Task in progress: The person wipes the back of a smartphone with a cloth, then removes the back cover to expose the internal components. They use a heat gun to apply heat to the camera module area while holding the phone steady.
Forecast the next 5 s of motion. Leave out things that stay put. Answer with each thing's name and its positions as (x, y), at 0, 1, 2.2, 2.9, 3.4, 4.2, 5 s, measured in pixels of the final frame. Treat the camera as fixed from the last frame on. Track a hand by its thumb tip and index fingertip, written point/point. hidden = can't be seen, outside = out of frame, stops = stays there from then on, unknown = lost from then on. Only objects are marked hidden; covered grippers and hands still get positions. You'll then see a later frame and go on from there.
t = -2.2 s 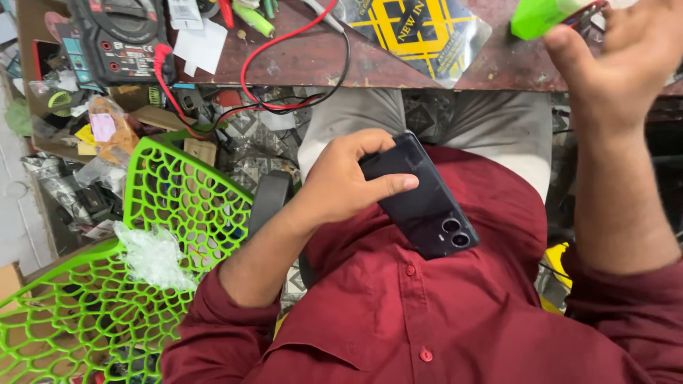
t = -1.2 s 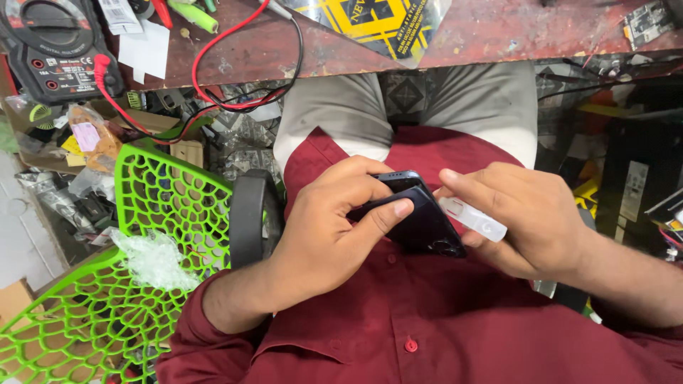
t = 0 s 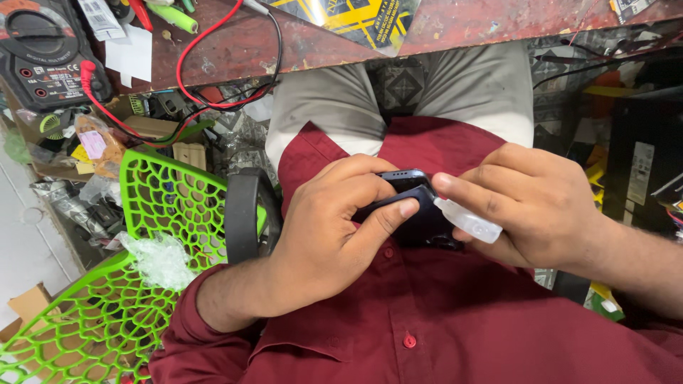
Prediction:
dark blue smartphone: (414, 208) (401, 209) (397, 231) (411, 227) (411, 223) (354, 129) (348, 119)
dark phone back cover: (411, 218) (396, 219) (394, 246) (411, 242) (411, 238) (355, 133) (346, 123)
green spray bottle: (470, 222) (485, 221) (468, 271) (476, 265) (475, 260) hidden outside
yellow printed plastic sheet: (352, 15) (352, 15) (352, 15) (352, 15) (352, 15) (352, 15) outside
left hand: (410, 208)/(395, 204) (377, 217)/(368, 202) (399, 270)/(384, 253) (417, 258)/(397, 257) (417, 251)/(397, 249) (318, 128)/(321, 118) (322, 117)/(322, 116)
right hand: (455, 226)/(438, 176) (477, 226)/(452, 162) (446, 270)/(441, 224) (458, 255)/(449, 220) (455, 248)/(446, 215) unknown

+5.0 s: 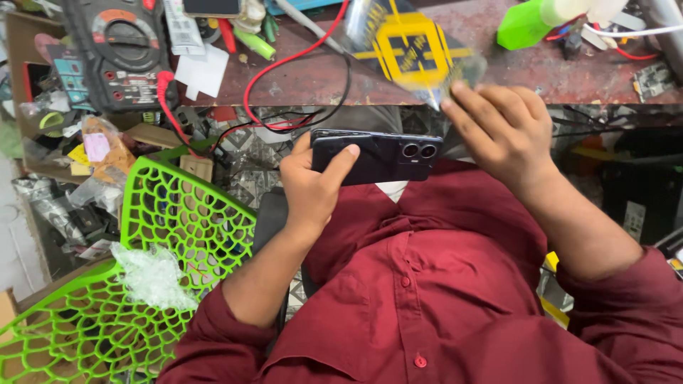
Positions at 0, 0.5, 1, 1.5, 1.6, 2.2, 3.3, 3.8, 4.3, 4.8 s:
dark blue smartphone: (376, 156) (387, 163) (416, 219) (420, 217) (418, 218) (416, 223) (422, 229) (419, 224) (419, 225) (423, 229)
dark phone back cover: (374, 159) (385, 170) (412, 225) (417, 223) (415, 223) (414, 228) (419, 233) (417, 229) (416, 229) (421, 233)
yellow printed plastic sheet: (411, 48) (453, 80) (609, 233) (562, 178) (540, 171) (544, 196) (502, 183) (500, 192) (496, 174) (506, 184)
left hand: (353, 151)/(351, 150) (367, 163)/(360, 159) (402, 222)/(384, 213) (411, 216)/(391, 207) (409, 216)/(391, 208) (416, 224)/(395, 217) (421, 226)/(393, 219) (419, 223)/(393, 216) (418, 225)/(387, 213) (424, 228)/(399, 216)
right hand: (462, 112)/(448, 96) (479, 150)/(482, 118) (506, 237)/(520, 213) (452, 220)/(462, 209) (449, 222)/(454, 210) (446, 222)/(459, 211) (446, 229)/(452, 205) (444, 224)/(451, 200) (445, 228)/(445, 202) (449, 232)/(454, 202)

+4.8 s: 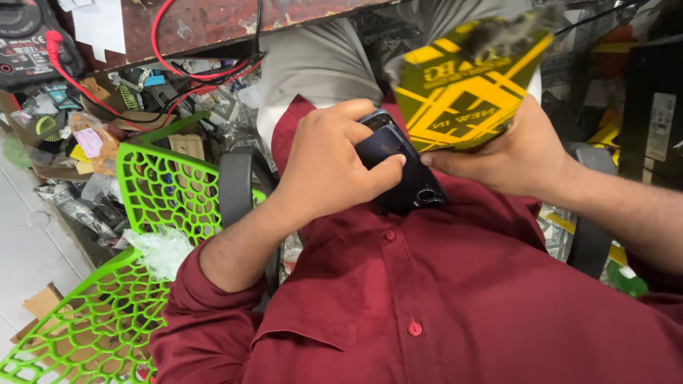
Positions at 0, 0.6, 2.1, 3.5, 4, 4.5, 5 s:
dark blue smartphone: (397, 163) (396, 159) (405, 162) (403, 156) (392, 152) (382, 145) (376, 147)
dark phone back cover: (395, 169) (394, 164) (403, 168) (402, 161) (391, 158) (381, 158) (374, 153)
yellow printed plastic sheet: (467, 85) (467, 77) (493, 72) (460, 81) (448, 58) (421, 93) (452, 70)
left hand: (397, 161)/(369, 154) (391, 161)/(362, 155) (403, 166)/(372, 159) (403, 159)/(377, 151) (383, 152)/(370, 147) (371, 162)/(371, 147) (360, 151)/(357, 142)
right hand: (429, 162)/(429, 127) (437, 169)/(438, 150) (443, 166)/(447, 143) (440, 168)/(439, 151) (429, 150)/(425, 140) (432, 161)/(423, 138) (432, 150)/(429, 137)

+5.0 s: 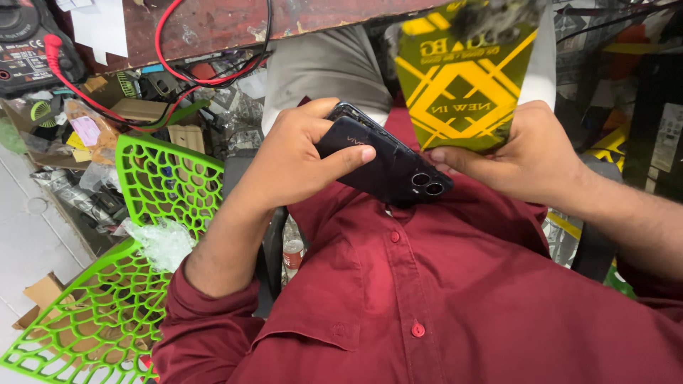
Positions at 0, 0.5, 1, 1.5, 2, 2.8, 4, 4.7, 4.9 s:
dark blue smartphone: (383, 153) (378, 156) (347, 118) (305, 30) (352, 23) (422, 69) (417, 94) (418, 94) (466, 70)
dark phone back cover: (381, 159) (377, 162) (344, 125) (297, 30) (339, 20) (400, 71) (403, 95) (395, 98) (443, 66)
yellow printed plastic sheet: (464, 77) (474, 75) (598, 62) hidden hidden hidden hidden hidden hidden
left hand: (366, 157)/(363, 146) (361, 163)/(355, 155) (302, 116)/(304, 110) (249, 61)/(258, 60) (268, 55)/(305, 50) (380, 110)/(333, 79) (404, 64)/outside (414, 63)/outside (416, 131)/outside
right hand: (439, 158)/(437, 144) (440, 156)/(435, 149) (485, 113)/(502, 86) outside (363, 75)/outside (418, 86)/outside (424, 108)/(396, 30) (429, 100)/(405, 41) (505, 47)/(419, 33)

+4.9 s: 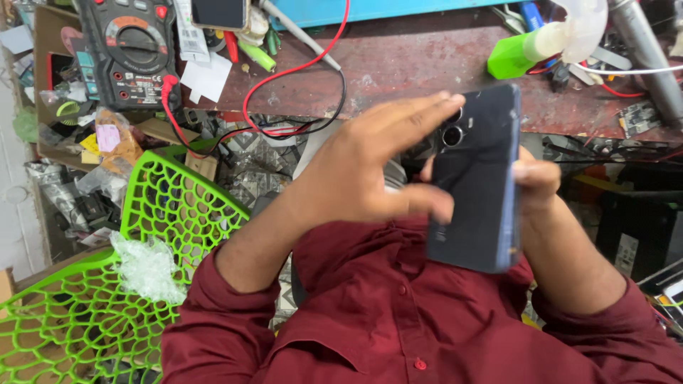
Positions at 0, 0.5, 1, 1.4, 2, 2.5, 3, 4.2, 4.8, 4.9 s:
dark blue smartphone: (478, 179) (468, 187) (448, 183) (436, 175) (470, 191) (467, 199) (455, 201) (453, 201) (474, 179) (474, 178)
dark phone back cover: (473, 178) (458, 188) (436, 155) (320, 77) (303, 88) (345, 57) (306, 10) stops
small camera lens cover: hidden hidden hidden (404, 125) (455, 140) (447, 150) (435, 149) hidden (429, 124) (433, 122)
left hand: (443, 220)/(457, 106) (435, 197)/(470, 136) (435, 127)/(456, 94) (362, 63)/(385, 82) (350, 122)/(345, 93) (340, 92)/(338, 69) (425, 160)/(415, 108) (428, 178)/(402, 164) (425, 136)/(393, 92) (422, 135)/(403, 77)
right hand: (511, 171)/(444, 142) (508, 172)/(448, 148) (449, 161)/(424, 148) (445, 186)/(392, 166) (468, 208)/(439, 126) (466, 215)/(430, 136) (458, 216)/(416, 190) (458, 211)/(419, 203) (464, 199)/(437, 139) (463, 198)/(446, 125)

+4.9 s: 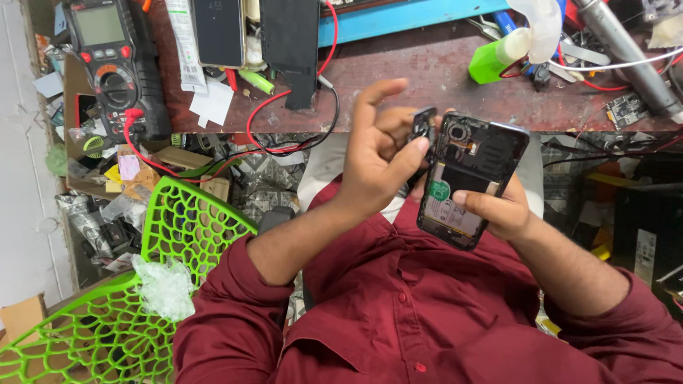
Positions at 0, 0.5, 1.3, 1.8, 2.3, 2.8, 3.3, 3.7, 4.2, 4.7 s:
dark blue smartphone: (472, 181) (474, 178) (457, 180) (464, 166) (420, 135) (418, 116) (450, 102) stops
green spray bottle: (509, 48) (509, 48) (509, 48) (509, 48) (509, 48) (541, 34) outside (484, 18) stops
small camera lens cover: (424, 130) (349, 83) (384, 56) stops
gray cylindrical power tool: (626, 55) (626, 55) (626, 55) (626, 55) (626, 55) (626, 55) (626, 55) (626, 55) (628, 22) hidden
left hand: (416, 143)/(393, 90) (339, 89)/(310, 47) (388, 90)/(378, 60) (437, 170)/(439, 149) (445, 164)/(415, 100) (407, 144)/(426, 71) (434, 138)/(460, 85) (450, 137)/(452, 87) (452, 133)/(453, 83) (443, 133)/(447, 88)
right hand: (462, 202)/(440, 132) (465, 191)/(435, 156) (459, 181)/(434, 150) (471, 157)/(472, 131) (477, 132)/(475, 117) (499, 46)/(535, 6) (518, 33)/outside (506, 54)/outside (624, 32)/(641, 19) outside

